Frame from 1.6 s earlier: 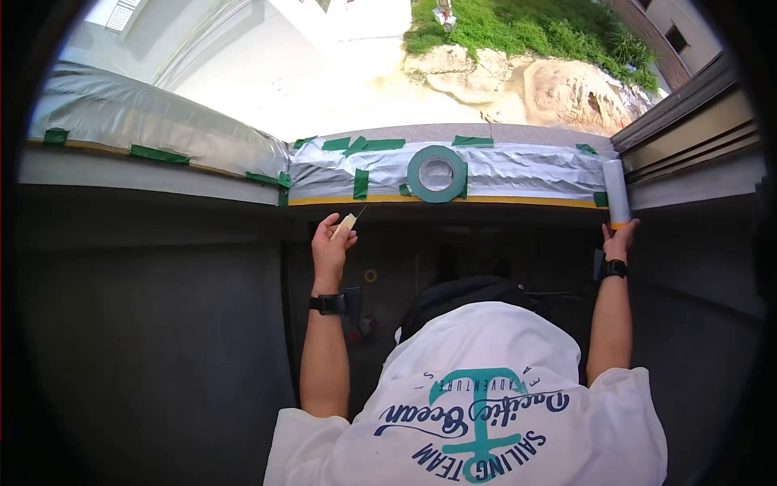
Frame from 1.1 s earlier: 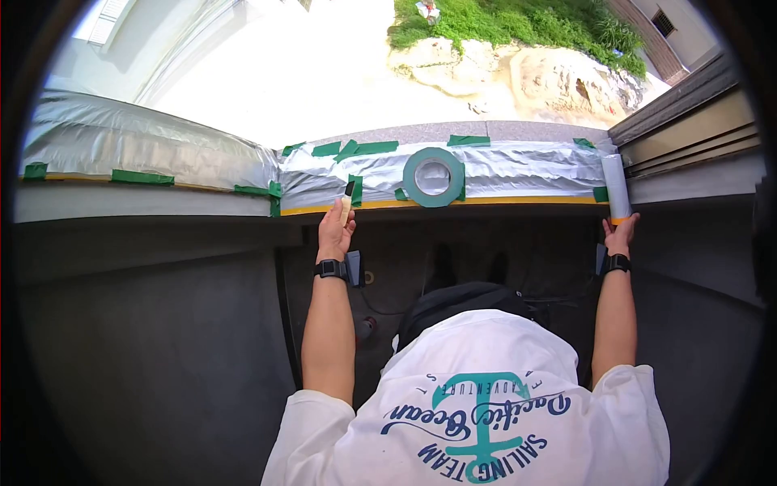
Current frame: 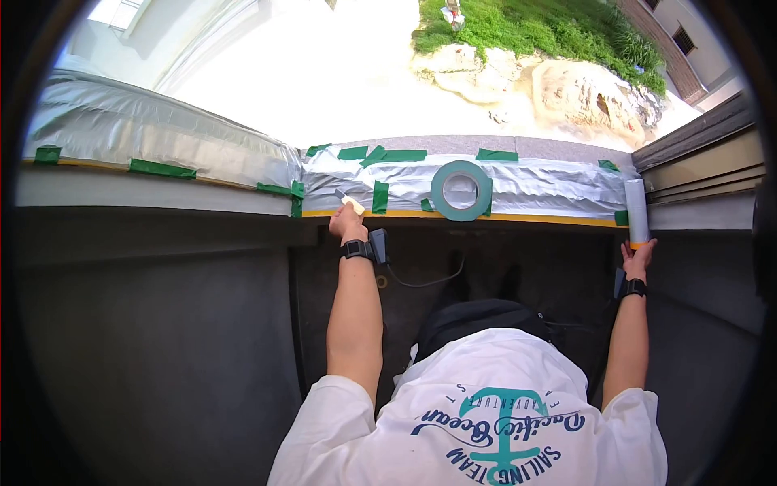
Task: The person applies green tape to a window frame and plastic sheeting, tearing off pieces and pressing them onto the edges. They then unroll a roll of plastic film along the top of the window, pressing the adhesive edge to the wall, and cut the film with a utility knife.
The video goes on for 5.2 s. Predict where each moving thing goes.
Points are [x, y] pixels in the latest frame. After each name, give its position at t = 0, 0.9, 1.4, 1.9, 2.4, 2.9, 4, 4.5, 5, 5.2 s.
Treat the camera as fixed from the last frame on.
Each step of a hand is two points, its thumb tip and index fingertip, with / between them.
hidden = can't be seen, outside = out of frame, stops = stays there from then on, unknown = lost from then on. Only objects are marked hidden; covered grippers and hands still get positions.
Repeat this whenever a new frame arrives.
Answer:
left hand: [349, 199]/[345, 205] [318, 217]/[319, 217] [330, 176]/[337, 183] unknown
right hand: [655, 237]/[644, 239] [659, 240]/[640, 236] [668, 266]/[648, 266] unknown

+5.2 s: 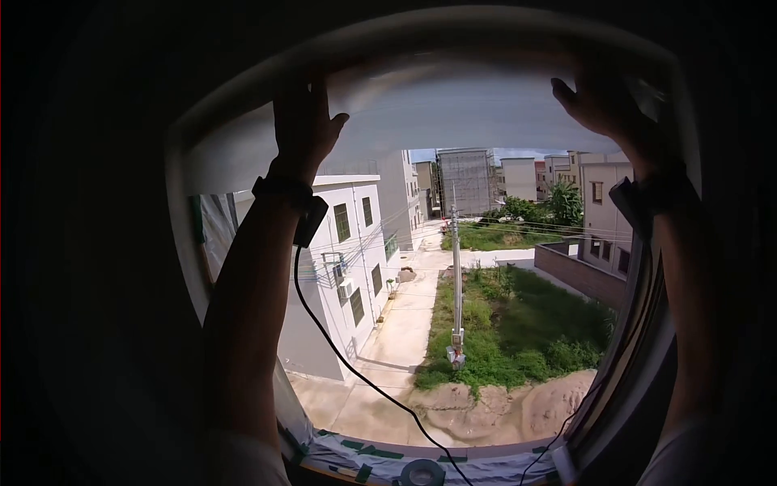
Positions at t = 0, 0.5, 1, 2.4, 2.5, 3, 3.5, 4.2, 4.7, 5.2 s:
translucent plastic sheet: [431, 109] [431, 109] [431, 109] [428, 88] [433, 92] [431, 87] [427, 79] [397, 94] hidden hidden
left hand: [342, 112]/[322, 68] [346, 113]/[330, 78] [358, 123]/[351, 98] [397, 100]/[399, 98] [404, 112]/[406, 107] [403, 98]/[412, 95] [403, 74]/[408, 67] [395, 85]/[406, 71] [453, 303]/[472, 298] [390, 401]/[406, 390]
right hand: [555, 79]/[556, 46] [514, 80]/[508, 44] [533, 88]/[539, 51] [536, 105]/[536, 66] [534, 104]/[535, 66] [539, 101]/[541, 64] [546, 102]/[549, 66] [584, 103]/[590, 73] [537, 325]/[540, 311] [506, 435]/[511, 432]

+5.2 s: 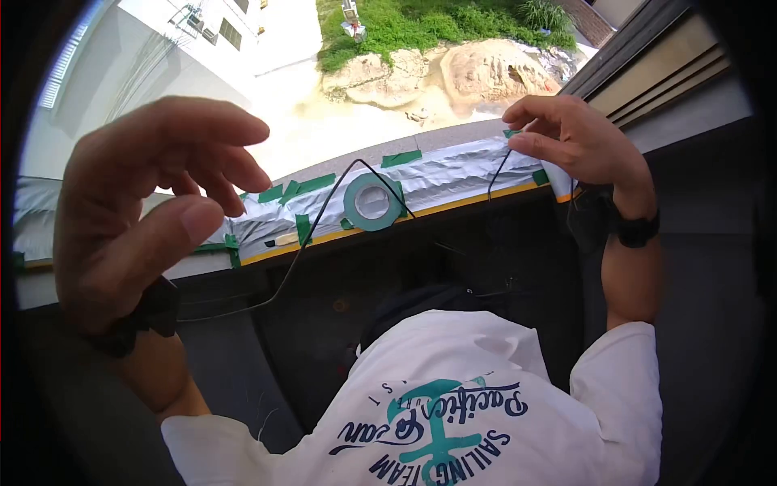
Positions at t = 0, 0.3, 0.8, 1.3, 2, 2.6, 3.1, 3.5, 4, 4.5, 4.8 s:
green tape roll: [373, 202] [373, 202] [373, 202] [366, 201] [362, 211] [388, 224] [481, 233] [537, 236] [544, 236] [546, 255] [525, 252]
left hand: [166, 189]/[202, 110] [358, 236]/[356, 220] [381, 238]/[378, 216] [383, 233]/[380, 213] [367, 245]/[364, 223] [384, 256]/[387, 231] [434, 260]/[441, 234] [464, 255]/[482, 231] [472, 254]/[482, 227] [473, 266]/[486, 238] [474, 264]/[472, 231]
right hand: [515, 139]/[515, 126] [665, 11]/[648, 10] [716, 143]/[691, 113] [471, 266]/[481, 265] [395, 231]/[399, 218] [422, 240]/[429, 234] [485, 242]/[492, 236] [517, 251]/[523, 248] [533, 250]/[542, 240] [521, 256]/[531, 255] [517, 254]/[531, 254]

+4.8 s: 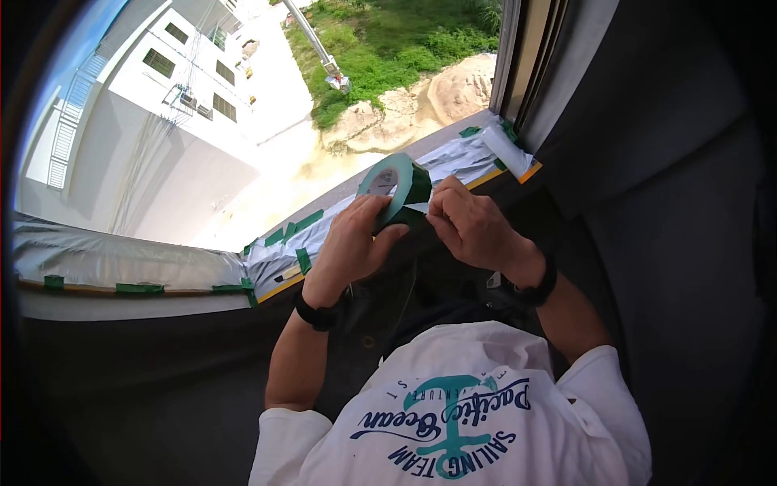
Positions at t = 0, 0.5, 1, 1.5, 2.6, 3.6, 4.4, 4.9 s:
green tape roll: [393, 192] [398, 201] [390, 242] [368, 241] [275, 141] [412, 231] [304, 285] [285, 255]
strip of green tape: hidden hidden [425, 227] [424, 221] [403, 155] [444, 219] [467, 212] [393, 201]
left hand: [403, 234]/[395, 208] [410, 240]/[400, 216] [407, 253]/[407, 229] [395, 240]/[398, 222] [367, 148]/[359, 154] [436, 209]/[428, 214] [311, 282]/[314, 272] [312, 263]/[289, 237]
right hand: [434, 213]/[441, 207] [434, 213]/[439, 194] [443, 213]/[448, 207] [457, 208]/[463, 207] [458, 159]/[455, 130] [448, 213]/[462, 216] [456, 196]/[453, 193] [402, 179]/[387, 169]

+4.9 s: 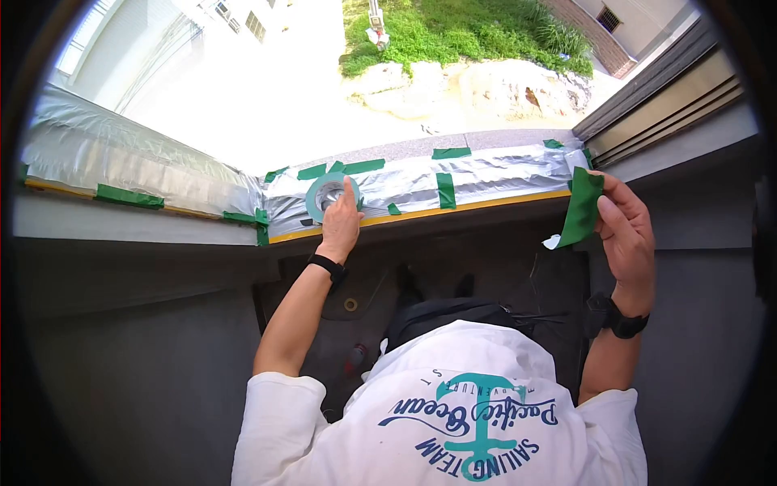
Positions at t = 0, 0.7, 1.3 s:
green tape roll: [331, 198] [314, 205] [314, 205]
strip of green tape: [580, 209] [353, 131] hidden
left hand: [361, 217]/[348, 179] [353, 181]/[368, 166] unknown
right hand: [603, 196]/[584, 176] [388, 87]/[357, 67] unknown

